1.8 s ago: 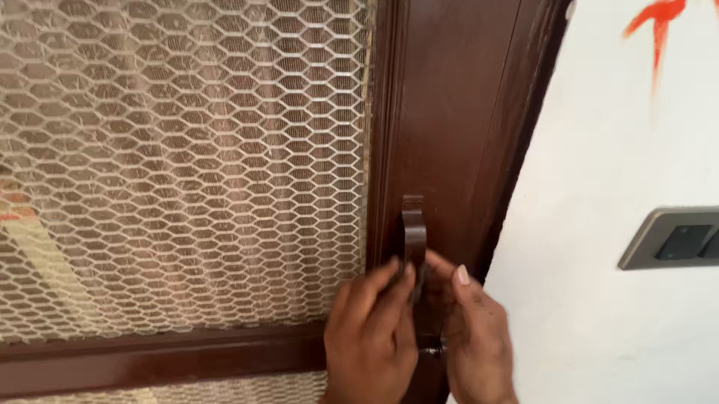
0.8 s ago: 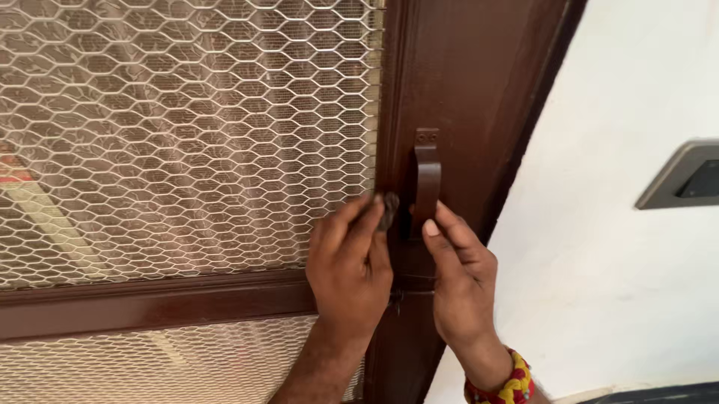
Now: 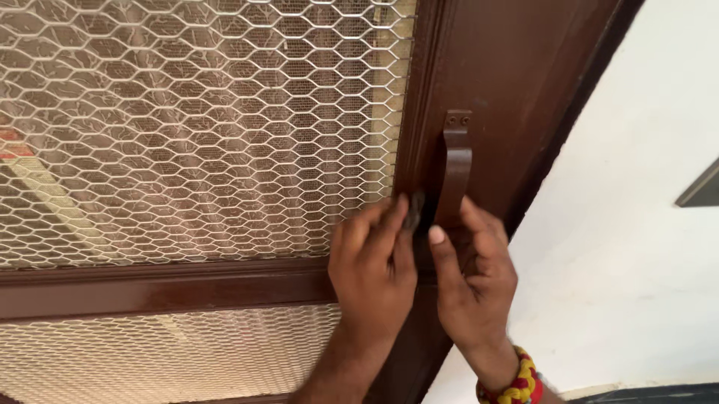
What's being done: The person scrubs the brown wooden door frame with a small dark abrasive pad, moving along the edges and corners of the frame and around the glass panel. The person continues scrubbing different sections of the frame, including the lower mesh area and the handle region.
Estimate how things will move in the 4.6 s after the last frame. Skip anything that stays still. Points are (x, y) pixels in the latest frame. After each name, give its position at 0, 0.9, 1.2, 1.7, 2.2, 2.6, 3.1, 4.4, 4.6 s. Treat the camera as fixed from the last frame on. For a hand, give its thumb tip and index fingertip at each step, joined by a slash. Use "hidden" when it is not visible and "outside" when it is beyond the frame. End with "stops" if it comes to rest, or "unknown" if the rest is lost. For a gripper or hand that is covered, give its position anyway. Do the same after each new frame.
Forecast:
small dark abrasive pad: (413, 211) (395, 254) (378, 253) (391, 261) (408, 283) (409, 285) (410, 280) (439, 280) (435, 275)
left hand: (404, 229)/(401, 200) (386, 276)/(386, 249) (376, 280)/(375, 250) (383, 285)/(385, 254) (404, 296)/(408, 273) (397, 308)/(404, 276) (397, 301)/(404, 276) (443, 294)/(423, 265) (429, 290)/(428, 270)
right hand: (438, 232)/(456, 195) (411, 278)/(445, 231) (400, 291)/(408, 261) (409, 287)/(416, 258) (421, 298)/(431, 263) (427, 301)/(431, 269) (436, 302)/(433, 276) (444, 290)/(444, 262) (444, 291)/(440, 277)

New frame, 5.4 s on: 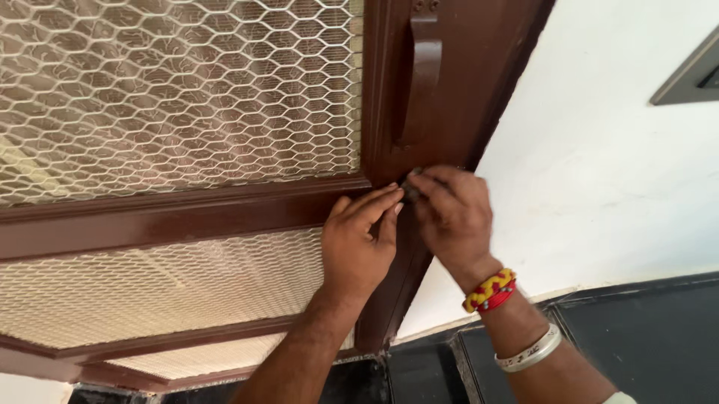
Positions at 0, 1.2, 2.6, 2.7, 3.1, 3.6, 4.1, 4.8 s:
small dark abrasive pad: (411, 185) (426, 182) (398, 233) (401, 226) (423, 219) (346, 230) (296, 221) (246, 230)
left hand: (396, 206)/(398, 190) (391, 213)/(396, 204) (365, 228)/(363, 206) (364, 229)/(363, 207) (362, 229)/(361, 213) (328, 226)/(326, 216) (298, 231)/(289, 227) (247, 234)/(234, 226)
right hand: (423, 196)/(418, 176) (423, 190)/(424, 169) (403, 242)/(400, 225) (403, 241)/(404, 223) (413, 233)/(420, 216) (350, 237)/(353, 227) (301, 243)/(302, 220) (309, 228)/(293, 213)

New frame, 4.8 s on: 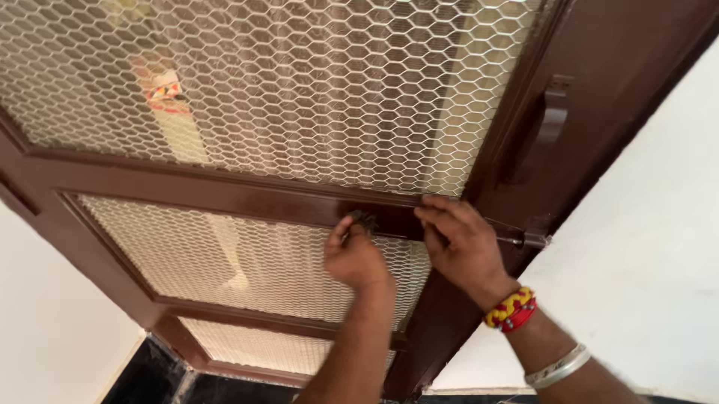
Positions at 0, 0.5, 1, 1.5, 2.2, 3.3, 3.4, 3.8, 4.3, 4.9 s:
small dark abrasive pad: (361, 222) (347, 227) (328, 224) (341, 226) (272, 208) (260, 189) (273, 195) (237, 188) (196, 179) (160, 179)
left hand: (360, 225)/(353, 217) (354, 228)/(346, 223) (338, 226)/(331, 227) (344, 225)/(342, 226) (283, 206)/(276, 205) (268, 191)/(263, 187) (278, 193)/(273, 189) (242, 183)/(238, 181) (201, 178)/(194, 179) (155, 172)/(151, 174)
right hand: (425, 225)/(419, 209) (408, 224)/(398, 203) (396, 227)/(389, 206) (381, 226)/(375, 203) (372, 216)/(370, 201) (312, 212)/(304, 189) (301, 213)/(292, 188) (283, 207)/(277, 185) (282, 203)/(283, 188) (275, 208)/(280, 193)

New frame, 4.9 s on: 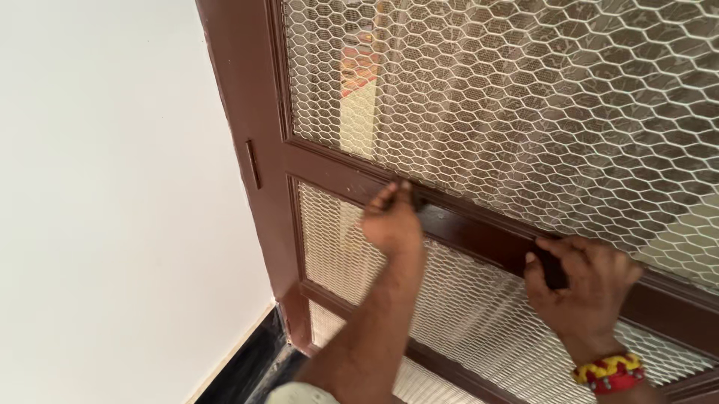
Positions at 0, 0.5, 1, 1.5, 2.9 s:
small dark abrasive pad: (407, 193) (351, 167) (321, 152) (300, 148) (300, 150)
left hand: (405, 186)/(399, 185) (356, 166)/(351, 168) (322, 151)/(316, 147) (305, 148)/(301, 148) (303, 151)/(298, 149)
right hand: (528, 259)/(539, 243) (401, 213)/(400, 182) (379, 203)/(382, 177) (344, 192)/(346, 162) (316, 175)/(315, 147)

